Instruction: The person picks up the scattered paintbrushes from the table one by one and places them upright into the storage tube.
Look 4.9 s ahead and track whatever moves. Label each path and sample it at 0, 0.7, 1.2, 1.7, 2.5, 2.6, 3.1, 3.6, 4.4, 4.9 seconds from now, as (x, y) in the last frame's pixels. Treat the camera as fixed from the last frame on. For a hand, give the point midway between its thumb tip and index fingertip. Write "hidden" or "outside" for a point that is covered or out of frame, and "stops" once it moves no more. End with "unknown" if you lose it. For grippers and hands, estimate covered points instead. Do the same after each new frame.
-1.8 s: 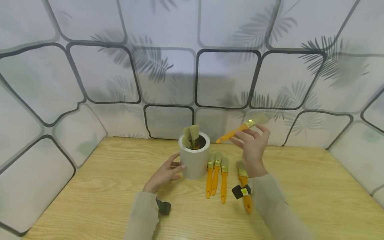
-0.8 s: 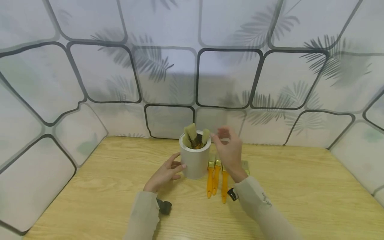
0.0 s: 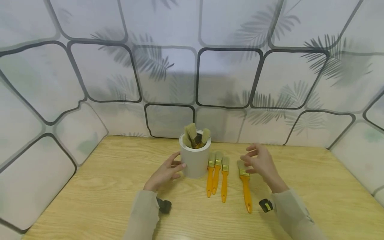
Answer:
wide orange-handled paintbrush: (246, 185) (246, 185) (246, 185) (245, 182) (245, 183) (245, 183) (245, 183) (246, 172) (247, 154) (249, 145)
right hand: (243, 153) (250, 166) (250, 173) (247, 177) (245, 178) (244, 178) (243, 176) (250, 163) (254, 148) (255, 143)

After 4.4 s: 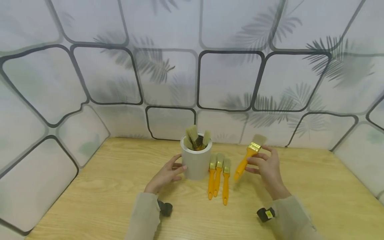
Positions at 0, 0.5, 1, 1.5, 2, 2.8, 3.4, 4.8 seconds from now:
wide orange-handled paintbrush: (249, 157) (251, 147) (248, 141) (243, 137) (235, 130) (205, 136) (204, 142) (204, 142)
right hand: (256, 151) (256, 145) (254, 140) (250, 135) (240, 128) (211, 131) (233, 137) (241, 157)

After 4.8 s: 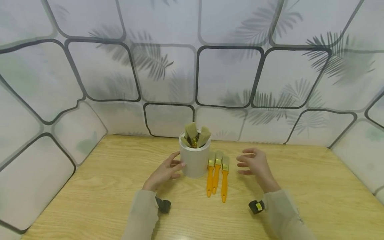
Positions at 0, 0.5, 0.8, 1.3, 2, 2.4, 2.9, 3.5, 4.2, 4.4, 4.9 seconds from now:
narrow orange-handled paintbrush: (225, 179) (225, 179) (225, 179) (224, 179) (227, 178) (229, 172) (231, 160) (236, 148) (241, 135) (239, 131) (232, 126)
right hand: (239, 155) (233, 161) (230, 167) (224, 173) (227, 170) (231, 164) (235, 153) (240, 143) (244, 132) (243, 130) (236, 124)

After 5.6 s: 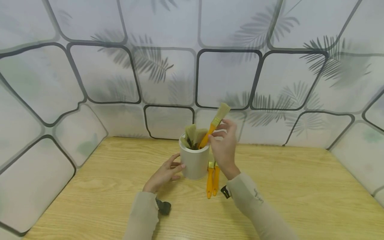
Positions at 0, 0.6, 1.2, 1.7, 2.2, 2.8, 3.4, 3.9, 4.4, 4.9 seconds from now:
narrow orange-handled paintbrush: (213, 127) (191, 142) stops
narrow orange-handled paintbrush: (217, 175) (217, 175) (217, 175) (217, 175) (217, 175) (217, 175) (217, 173) (220, 174) (225, 169) (229, 159)
right hand: (215, 127) (231, 130) (238, 140) (233, 152) (226, 159) (221, 166) (218, 173) (222, 168) (226, 162) (232, 152)

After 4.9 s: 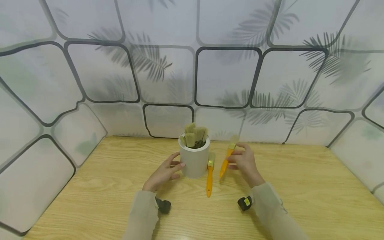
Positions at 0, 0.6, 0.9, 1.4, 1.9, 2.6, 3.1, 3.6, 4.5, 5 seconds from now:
narrow orange-handled paintbrush: (228, 157) (236, 141) (237, 135) (235, 127) (221, 124) (198, 137) stops
right hand: (232, 150) (239, 138) (241, 133) (237, 126) (224, 123) (211, 130) (227, 132) (228, 140) (219, 159) (215, 161)

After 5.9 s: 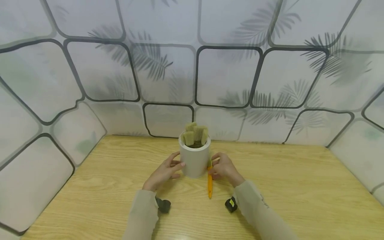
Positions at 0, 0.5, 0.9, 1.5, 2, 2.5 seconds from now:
narrow orange-handled paintbrush: (211, 175) (214, 172) (219, 166) (223, 157) (226, 149) (229, 138)
right hand: (210, 167) (214, 164) (221, 157) (227, 149) (231, 141) (235, 135)

